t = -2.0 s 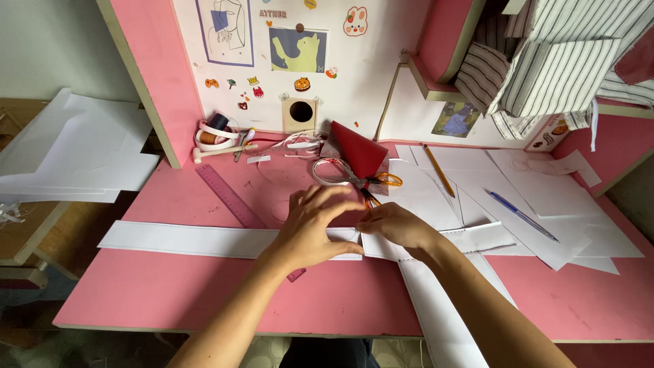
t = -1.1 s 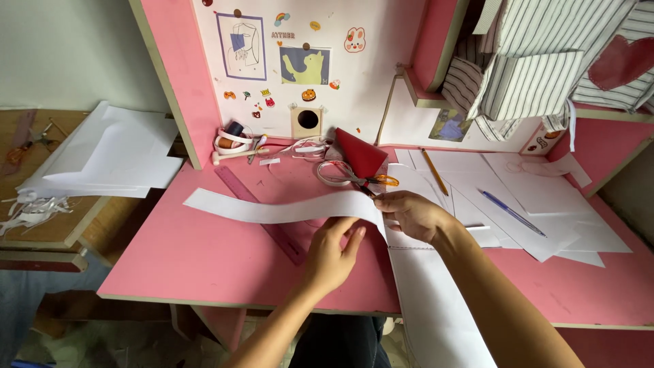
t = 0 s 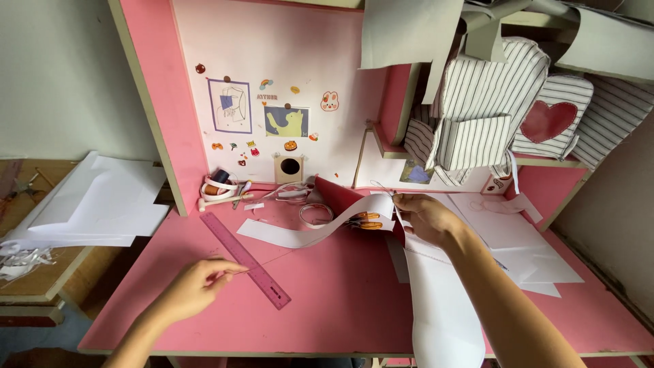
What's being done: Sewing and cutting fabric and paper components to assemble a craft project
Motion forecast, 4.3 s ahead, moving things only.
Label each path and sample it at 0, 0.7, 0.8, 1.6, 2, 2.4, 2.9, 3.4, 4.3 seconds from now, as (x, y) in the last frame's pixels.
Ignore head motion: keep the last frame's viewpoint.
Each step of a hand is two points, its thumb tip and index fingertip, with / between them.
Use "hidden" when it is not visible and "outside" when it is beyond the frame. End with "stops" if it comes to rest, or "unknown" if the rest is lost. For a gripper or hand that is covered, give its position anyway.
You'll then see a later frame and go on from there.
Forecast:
long red and white strap: (312, 237) (313, 237) (313, 238) (313, 231) (318, 224) (313, 224) (312, 228) (308, 228) (301, 225)
red and white oval panel with cross band: (431, 256) (422, 256) (417, 258) (430, 257) (433, 250) (422, 244) (418, 253) (405, 260) (407, 268)
sewing needle with red thread: (248, 270) (232, 198) (238, 186) (234, 277) (155, 267) (312, 234) (302, 258) (304, 258) (368, 235)
left hand: (232, 275)/(250, 273) (236, 206)/(229, 196) (240, 198)/(232, 186) (221, 278)/(236, 278) (140, 266)/(163, 256) (292, 250)/(312, 241) (365, 234)/(365, 247) (359, 251)/(351, 262) (363, 243)/(362, 242)
right hand: (393, 201)/(398, 202) (377, 213)/(374, 216) (374, 218)/(371, 222) (388, 216)/(387, 218) (399, 204)/(399, 206) (384, 199)/(382, 204) (375, 214)/(373, 220) (356, 227)/(356, 233) (399, 248)/(416, 232)

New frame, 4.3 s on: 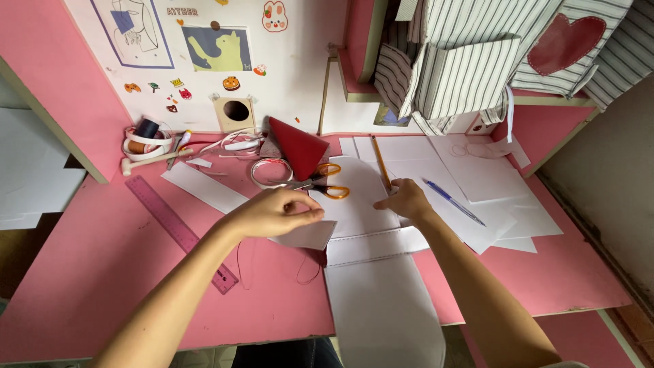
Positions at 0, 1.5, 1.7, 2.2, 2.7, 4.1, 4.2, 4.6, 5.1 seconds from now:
long red and white strap: (235, 203) (186, 228) (170, 222) outside (148, 317) stops
red and white oval panel with cross band: (373, 245) (359, 235) (346, 237) (365, 234) (361, 240) stops
orange-handled scissors: (317, 183) (317, 183) (317, 183) (317, 183) (258, 247) (244, 187) (245, 186) (279, 165) (283, 178)
sewing needle with red thread: (321, 217) (167, 288) (167, 288) (167, 288) (237, 294) (204, 198) (219, 204) (211, 205) (229, 203)
left hand: (319, 219)/(320, 215) (296, 263)/(297, 235) (261, 264)/(277, 251) (275, 292)/(277, 279) (269, 309)/(267, 309) (227, 197)/(214, 200) (241, 209)/(223, 206) (221, 223)/(222, 214) (236, 212)/(228, 172)
right hand: (370, 208)/(391, 186) (451, 244)/(420, 234) (364, 243)/(346, 231) (307, 256)/(296, 245) (240, 236)/(262, 226) (266, 191)/(266, 186) (267, 191)/(267, 187) (301, 171)/(297, 163) (247, 196)/(243, 179)

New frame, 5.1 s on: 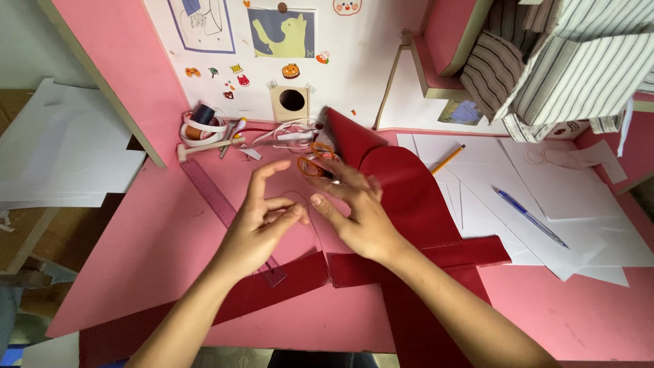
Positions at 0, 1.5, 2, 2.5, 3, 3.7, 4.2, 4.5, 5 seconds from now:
long red and white strap: (220, 305) (220, 305) (220, 305) (220, 305) (220, 305) (220, 305) (220, 305) (167, 344) (145, 351)
sewing needle with red thread: (305, 213) (505, 348) (481, 346) (478, 343) (426, 310) outside (581, 297) (635, 296) (538, 308)
left hand: (295, 213)/(289, 168) (434, 302)/(436, 286) (396, 293)/(402, 282) (387, 291)/(395, 279) (373, 273)/(380, 265) (406, 312)/(416, 321) (272, 281)/(272, 264) (269, 297)/(267, 259) (258, 328)/(237, 294)
right hand: (312, 198)/(305, 177) (451, 275)/(430, 266) (446, 278)/(436, 280) (447, 275)/(441, 283) (435, 287)/(432, 254) (433, 293)/(422, 299) (555, 248)/(553, 260) (613, 254)/(615, 263) (512, 283)/(511, 262)

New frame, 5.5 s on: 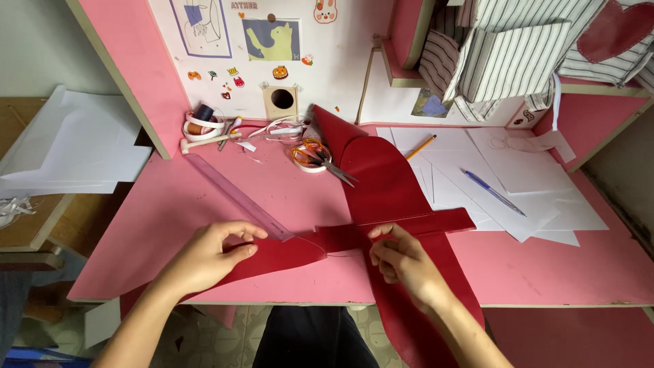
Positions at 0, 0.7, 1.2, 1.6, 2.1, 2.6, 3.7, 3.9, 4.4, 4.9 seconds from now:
long red and white strap: (233, 268) (233, 244) (229, 242) (238, 232) (190, 235) stops
sewing needle with red thread: (373, 237) (246, 279) (265, 248) (271, 201) (226, 81) (245, 58) (220, 192) (207, 185) (219, 193) (204, 180)
left hand: (253, 248)/(265, 241) (284, 218)/(294, 211) (264, 215)/(271, 217) (267, 203)/(271, 197) (198, 36)/(198, 43) (242, 54)/(252, 63) (216, 180)/(225, 212) (203, 175)/(209, 205) (216, 188)/(210, 229) (201, 173)/(199, 208)
right hand: (376, 249)/(371, 240) (240, 271)/(234, 271) (256, 237)/(257, 229) (265, 234)/(265, 224) (258, 249)/(265, 271) (288, 121)/(287, 156) (334, 241)/(315, 235) (335, 243)/(317, 240) (331, 238)/(315, 238) (334, 241)/(319, 249)

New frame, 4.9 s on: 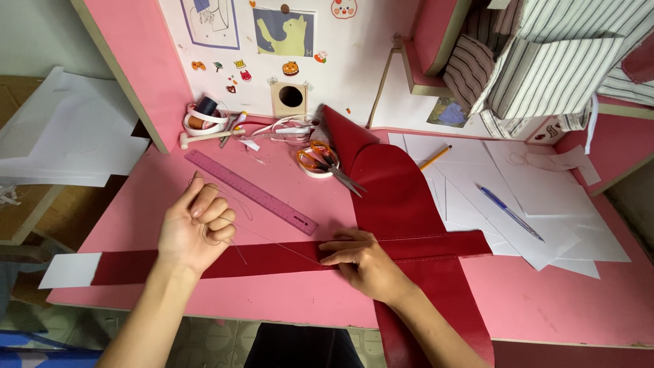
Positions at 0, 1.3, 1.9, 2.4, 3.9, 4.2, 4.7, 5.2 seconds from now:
long red and white strap: (215, 262) (215, 262) (215, 262) (215, 262) (215, 262) (215, 262) (213, 252) (208, 250)
sewing needle with red thread: (200, 184) (205, 190) (278, 198) (303, 206) (251, 219) (261, 221) (318, 234) (324, 242)
left hand: (198, 176)/(194, 214) (206, 182)/(194, 216) (271, 184)/(292, 195) (266, 192)/(294, 173) (254, 217)/(258, 215) (256, 225)/(263, 217) (308, 240)/(320, 232) (319, 246)/(328, 233)
right hand: (338, 258)/(322, 265) (328, 268)/(320, 268) (294, 204)/(287, 207) (311, 192)/(306, 204) outside/(110, 365) (291, 296)/(236, 257) (323, 244)/(318, 232) (324, 254)/(321, 249)

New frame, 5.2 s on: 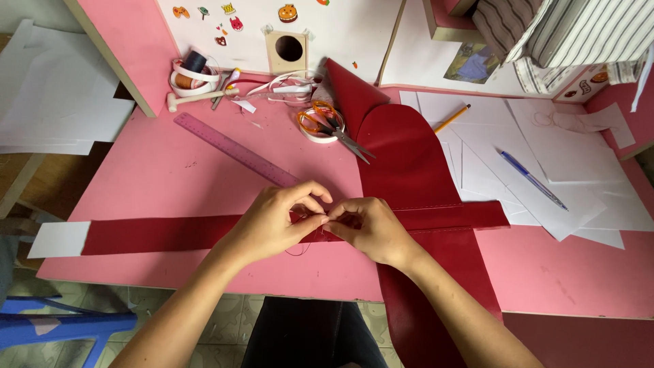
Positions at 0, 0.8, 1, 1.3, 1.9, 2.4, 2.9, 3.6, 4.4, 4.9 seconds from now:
long red and white strap: (184, 233) (195, 230) (194, 229) (196, 230) (196, 231) (207, 233) (201, 237) (195, 239) (190, 237) (188, 236)
sewing needle with red thread: (327, 216) (324, 223) (324, 221) (324, 225) (331, 227) (334, 226) (334, 231) (330, 237) (334, 231) (333, 227)
left hand: (322, 220)/(331, 206) (320, 232)/(329, 204) (317, 230)/(327, 213) (316, 232)/(329, 208) (326, 236)/(316, 237) (309, 233)/(317, 240) (319, 240)/(314, 245) (321, 245)/(324, 238) (324, 237)/(319, 239) (325, 235)/(324, 237)

